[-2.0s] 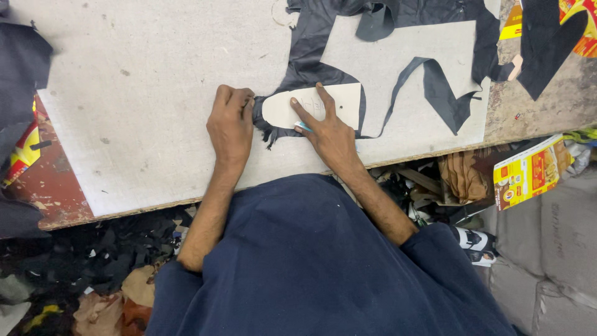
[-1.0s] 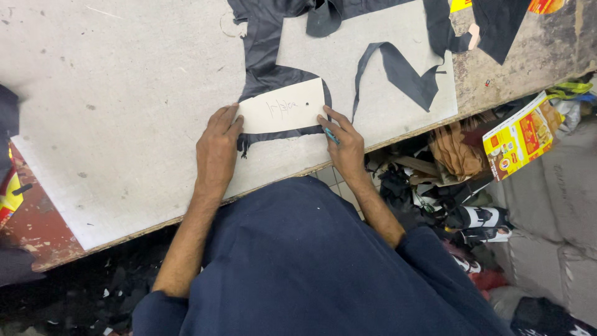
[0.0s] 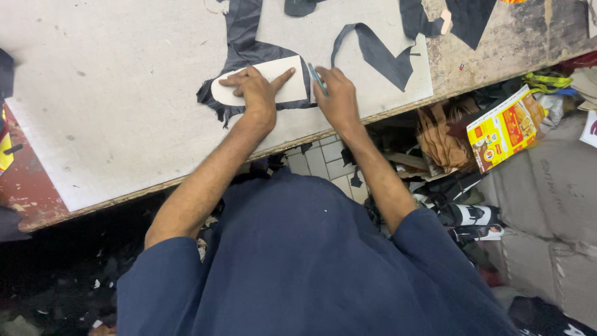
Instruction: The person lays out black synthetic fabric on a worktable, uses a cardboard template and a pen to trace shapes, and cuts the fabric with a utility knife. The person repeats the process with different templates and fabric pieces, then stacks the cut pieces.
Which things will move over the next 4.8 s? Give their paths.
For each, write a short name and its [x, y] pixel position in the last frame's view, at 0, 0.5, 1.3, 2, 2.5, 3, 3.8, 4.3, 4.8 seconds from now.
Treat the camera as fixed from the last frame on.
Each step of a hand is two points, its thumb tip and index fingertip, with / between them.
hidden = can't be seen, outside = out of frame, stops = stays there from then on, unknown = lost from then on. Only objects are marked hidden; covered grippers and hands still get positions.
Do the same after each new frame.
teal utility knife: [318, 79] [305, 65] [354, 66] [277, 58] [378, 57] [231, 101] [262, 117] [295, 103] hidden
left hand: [247, 96]/[289, 65] [244, 96]/[291, 66] [250, 94]/[285, 73] [262, 123]/[267, 101] [255, 113]/[279, 89] [266, 93]/[283, 89] [295, 99]/[276, 89] [263, 96]/[268, 89] [252, 92]/[276, 88]
right hand: [316, 84]/[317, 69] [302, 70]/[304, 58] [340, 75]/[341, 65] [236, 79]/[232, 74] [347, 55]/[340, 52] [226, 103]/[230, 93] [245, 118]/[239, 113] [277, 111]/[263, 107] [329, 105]/[327, 103]

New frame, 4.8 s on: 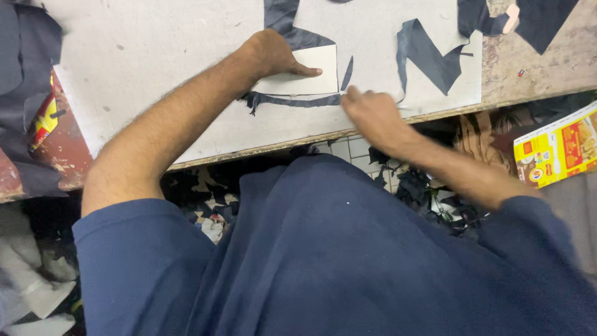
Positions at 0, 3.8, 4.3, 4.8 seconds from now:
cream cardboard template with rounded end: [297, 75] [323, 201] [358, 194] [463, 144]
teal utility knife: hidden [339, 257] [390, 258] [564, 194]
large irregular black fabric remnant: [282, 14] hidden hidden outside
right hand: [362, 101]/[361, 99] [324, 215]/[328, 204] [367, 213]/[371, 203] [479, 166]/[483, 157]

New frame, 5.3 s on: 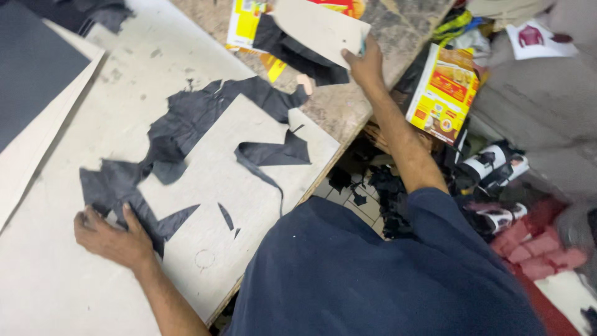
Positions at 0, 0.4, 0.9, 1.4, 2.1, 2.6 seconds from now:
cream cardboard template with rounded end: [319, 28] [321, 40] stops
teal utility knife: [362, 49] [329, 72] [223, 123] [175, 79] [300, 130] [308, 115]
large irregular black fabric remnant: [173, 135] [166, 145] [154, 147] [158, 153] [170, 195] hidden
black fabric cutout with rounded end: [312, 54] [319, 23] stops
left hand: [127, 210]/[98, 212] [110, 212]/[105, 221] [169, 184]/[122, 189] [152, 173]/[145, 171] [195, 208]/[186, 200] [295, 230]/[299, 219]
right hand: [339, 47]/[350, 27] [326, 78]/[334, 54] [238, 120]/[226, 118] [176, 78]/[170, 80] [309, 131]/[303, 126] [292, 229]/[268, 211]

